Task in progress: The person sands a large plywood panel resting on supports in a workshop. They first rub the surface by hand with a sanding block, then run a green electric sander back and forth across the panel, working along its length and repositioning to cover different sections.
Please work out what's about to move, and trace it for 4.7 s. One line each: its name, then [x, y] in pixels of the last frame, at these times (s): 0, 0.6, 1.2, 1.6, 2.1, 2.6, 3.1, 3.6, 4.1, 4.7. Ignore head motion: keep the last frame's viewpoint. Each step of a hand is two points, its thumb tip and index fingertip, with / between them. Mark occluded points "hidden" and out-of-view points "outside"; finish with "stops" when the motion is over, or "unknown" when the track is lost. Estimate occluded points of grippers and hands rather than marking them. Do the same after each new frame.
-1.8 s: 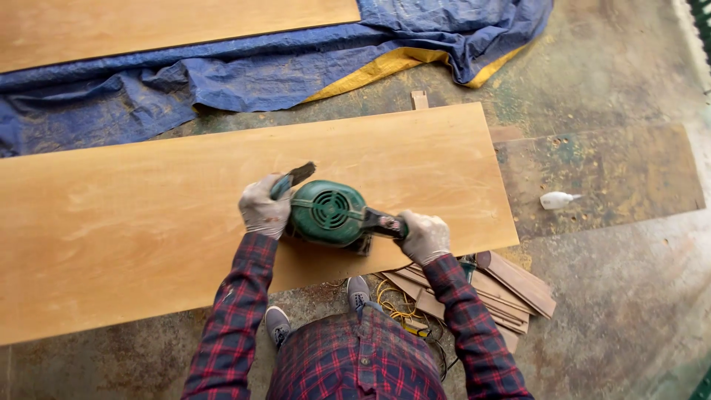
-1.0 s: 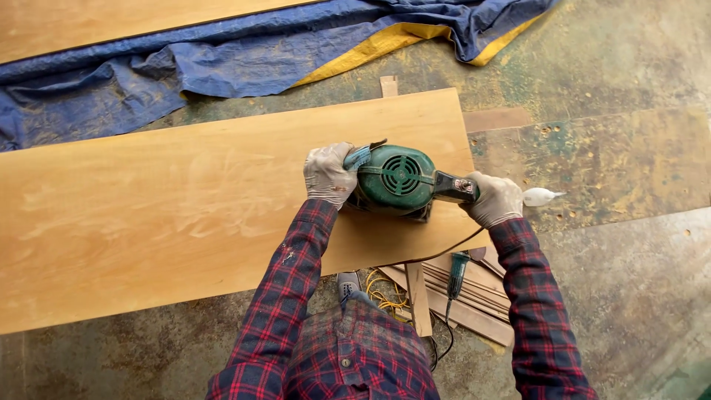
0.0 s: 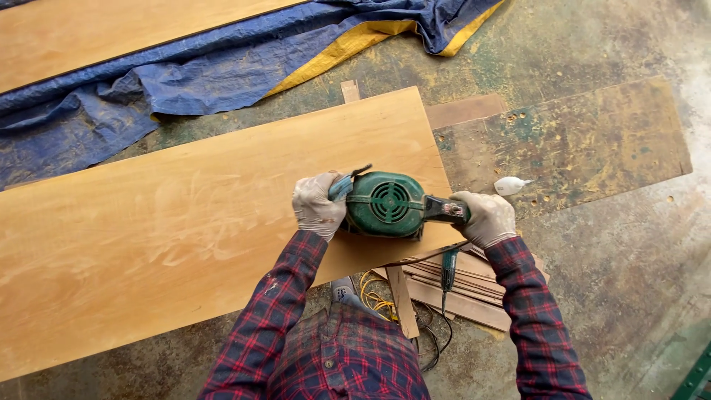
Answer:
green electric sander: [388, 204] [457, 193] [452, 191] [436, 177] [412, 165] [380, 197] [370, 206] [429, 212] [462, 208] [429, 197]
blue-handled putty knife: [347, 182] [419, 170] [413, 170] [394, 160] [367, 149] [330, 185] [324, 193] [383, 198] [417, 198] [377, 187]
left hand: [345, 181]/[341, 179] [412, 171]/[409, 170] [405, 174]/[401, 168] [390, 164]/[383, 161] [360, 156]/[357, 151] [331, 183]/[328, 184] [327, 194]/[320, 190] [383, 198]/[375, 195] [408, 203]/[402, 198] [368, 198]/[364, 188]
right hand: [450, 212]/[450, 200] [498, 212]/[511, 197] [492, 208]/[501, 185] [480, 191]/[489, 170] [467, 176]/[474, 160] [437, 195]/[443, 184] [433, 204]/[436, 193] [481, 212]/[488, 199] [508, 213]/[514, 194] [477, 200]/[486, 184]

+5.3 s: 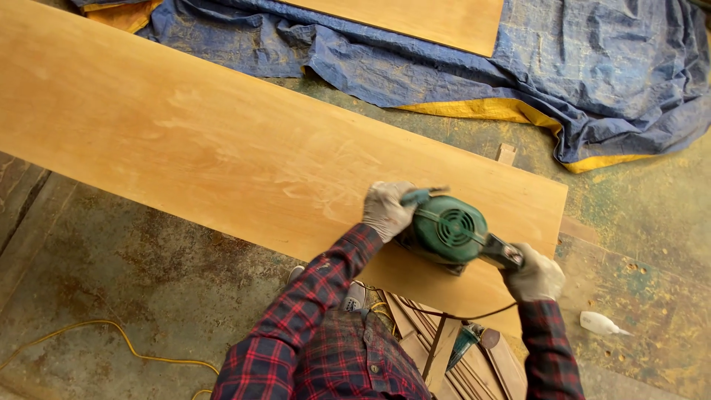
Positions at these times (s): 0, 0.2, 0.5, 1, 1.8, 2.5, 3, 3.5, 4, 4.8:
green electric sander: [452, 229] [411, 207] [373, 180] [318, 157] [300, 160] [338, 187] [351, 189] [399, 177] [462, 190] [462, 217]
blue-handled putty knife: [420, 194] [383, 160] [348, 131] [292, 109] [269, 112] [306, 138] [323, 142] [381, 127] [458, 135] [461, 161]
left hand: [426, 197]/[417, 196] [385, 163]/[376, 163] [347, 134]/[338, 135] [292, 111]/[285, 112] [270, 112]/[264, 119] [305, 138]/[300, 142] [323, 143]/[317, 144] [383, 126]/[374, 128] [463, 134]/[448, 135] [465, 164]/[452, 160]
right hand: [498, 259]/[510, 248] [463, 237]/[473, 225] [422, 216]/[431, 206] [365, 194]/[378, 182] [357, 192]/[363, 180] [392, 219]/[398, 202] [403, 223]/[409, 207] [439, 221]/[450, 207] [489, 242]/[503, 233] [489, 272]/[506, 263]

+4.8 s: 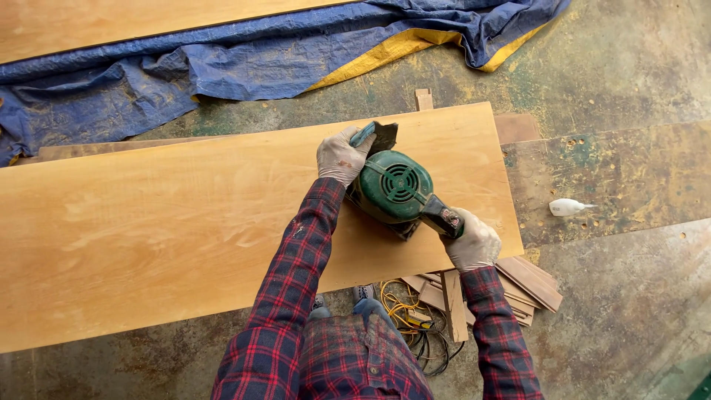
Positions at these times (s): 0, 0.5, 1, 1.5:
green electric sander: [397, 186] [363, 205] [390, 199] [419, 197]
blue-handled putty knife: [372, 133] [334, 152] [364, 146] [382, 167]
left hand: [376, 136]/[364, 135] [339, 156]/[327, 154] [368, 151]/[355, 152] [382, 170]/[373, 171]
right hand: [441, 224]/[452, 209] [416, 239]/[425, 222] [440, 236]/[448, 220] [477, 202]/[485, 186]

